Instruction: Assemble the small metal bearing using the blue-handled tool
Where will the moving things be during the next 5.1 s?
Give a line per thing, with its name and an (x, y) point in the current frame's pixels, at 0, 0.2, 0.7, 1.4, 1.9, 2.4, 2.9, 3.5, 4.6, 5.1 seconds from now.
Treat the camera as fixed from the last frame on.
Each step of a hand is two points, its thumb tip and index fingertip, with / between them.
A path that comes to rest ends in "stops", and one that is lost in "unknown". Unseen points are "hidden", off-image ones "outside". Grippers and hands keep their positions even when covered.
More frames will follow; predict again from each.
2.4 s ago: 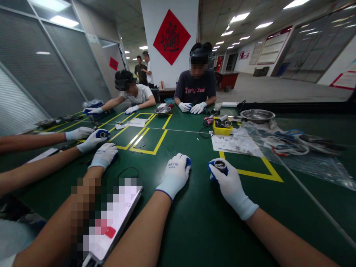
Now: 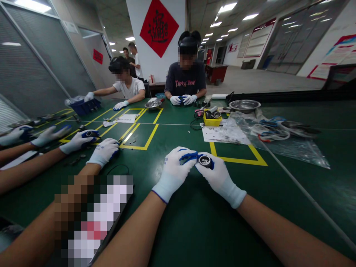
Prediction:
black cylindrical housing with metal bearing: (205, 161) (204, 163) (206, 166) (204, 166) (204, 165) (200, 157) (195, 155) (165, 124) hidden (128, 120)
left hand: (195, 159)/(197, 155) (197, 161)/(198, 155) (202, 166)/(202, 168) (201, 165)/(200, 171) (201, 164)/(201, 169) (203, 166)/(201, 156) (197, 162)/(194, 151) (168, 125)/(165, 122) unknown
right hand: (195, 163)/(192, 160) (195, 165)/(195, 166) (193, 167)/(194, 169) (194, 168)/(193, 166) (194, 165)/(193, 163) (194, 164)/(200, 141) (196, 162)/(193, 148) (196, 156)/(195, 150) (201, 164)/(197, 161) (195, 155)/(191, 158)

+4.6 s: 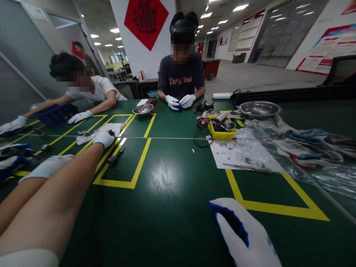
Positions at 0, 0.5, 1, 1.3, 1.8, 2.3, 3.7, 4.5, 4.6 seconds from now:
black cylindrical housing with metal bearing: (113, 159) (116, 161) (127, 145) (205, 198) (212, 203) (207, 197) (212, 196) (211, 204) (212, 204)
right hand: (219, 213)/(210, 202) (212, 206)/(204, 205) (206, 202)/(200, 189) (202, 214)/(202, 180) (201, 204)/(198, 186) (204, 207)/(200, 188) (205, 206)/(200, 186) (206, 214)/(199, 193) (208, 215)/(199, 195)

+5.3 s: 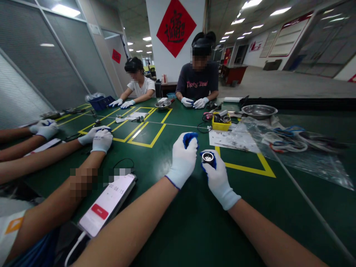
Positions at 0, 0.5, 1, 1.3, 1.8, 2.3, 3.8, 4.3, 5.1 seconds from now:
black cylindrical housing with metal bearing: (208, 158) (207, 162) (207, 164) (208, 164) (207, 163) (207, 164) (215, 165) (212, 165) (211, 168)
left hand: (195, 139)/(197, 137) (195, 157)/(194, 152) (196, 163)/(197, 156) (192, 159)/(193, 155) (171, 147)/(170, 145) (160, 139)/(158, 138) (203, 159)/(207, 154) (202, 158)/(204, 155) (204, 167)/(209, 164)
right hand: (203, 163)/(201, 155) (202, 167)/(200, 161) (200, 167)/(199, 165) (201, 167)/(199, 163) (200, 167)/(196, 162) (200, 167)/(197, 161) (208, 167)/(207, 166) (205, 166)/(204, 165) (201, 166)/(202, 167)

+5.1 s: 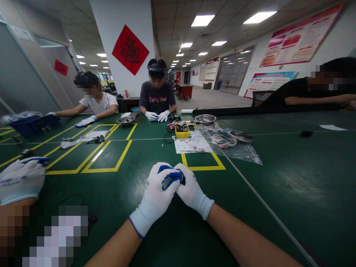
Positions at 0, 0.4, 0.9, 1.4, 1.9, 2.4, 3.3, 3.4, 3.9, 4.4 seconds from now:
left hand: (175, 179)/(179, 175) (177, 183)/(180, 182) (176, 183)/(177, 184) (156, 170)/(160, 164) (179, 187)/(183, 175) (177, 183)/(179, 180) (164, 174)/(164, 174) (166, 176)/(167, 176) stops
right hand: (172, 179)/(173, 179) (170, 182)/(173, 183) (168, 183)/(168, 182) (175, 180)/(175, 177) (174, 177)/(174, 176) (175, 179)/(174, 178) (172, 175)/(169, 173) (173, 174)/(171, 174) stops

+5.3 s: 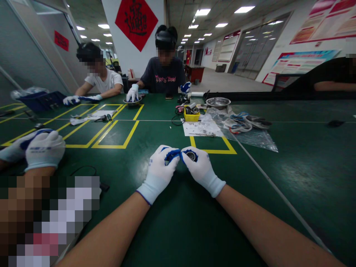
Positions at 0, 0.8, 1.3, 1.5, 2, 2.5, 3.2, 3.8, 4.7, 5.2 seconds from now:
left hand: (175, 156)/(179, 152) (176, 156)/(180, 152) (177, 157)/(180, 152) (177, 156)/(179, 152) (177, 156)/(180, 152) (177, 157)/(179, 153) (179, 157)/(181, 152) (177, 157)/(180, 153) (184, 161)/(186, 159) (188, 167)/(191, 168)
right hand: (182, 153)/(179, 155) (182, 153)/(178, 155) (181, 153)/(179, 156) (181, 153)/(179, 156) (182, 153)/(179, 156) (182, 153)/(179, 156) (182, 153)/(180, 156) (182, 153)/(181, 157) (197, 145)/(179, 157) (194, 149)/(174, 160)

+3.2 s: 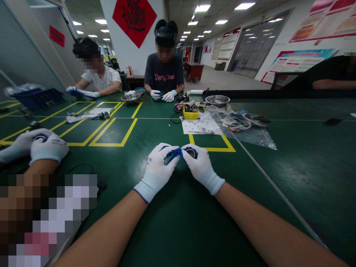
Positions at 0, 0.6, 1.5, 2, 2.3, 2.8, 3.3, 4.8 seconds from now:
left hand: (178, 155)/(180, 150) (175, 155)/(179, 151) (183, 159)/(185, 157) (187, 165)/(190, 166) (188, 166)/(189, 167) (189, 164)/(190, 168) (185, 162)/(185, 164) (180, 155)/(183, 158)
right hand: (181, 151)/(179, 154) (181, 151)/(179, 155) (196, 143)/(178, 155) (193, 147)/(173, 159) (191, 147)/(173, 159) (193, 146)/(175, 160) (188, 147)/(175, 157) (192, 144)/(177, 153)

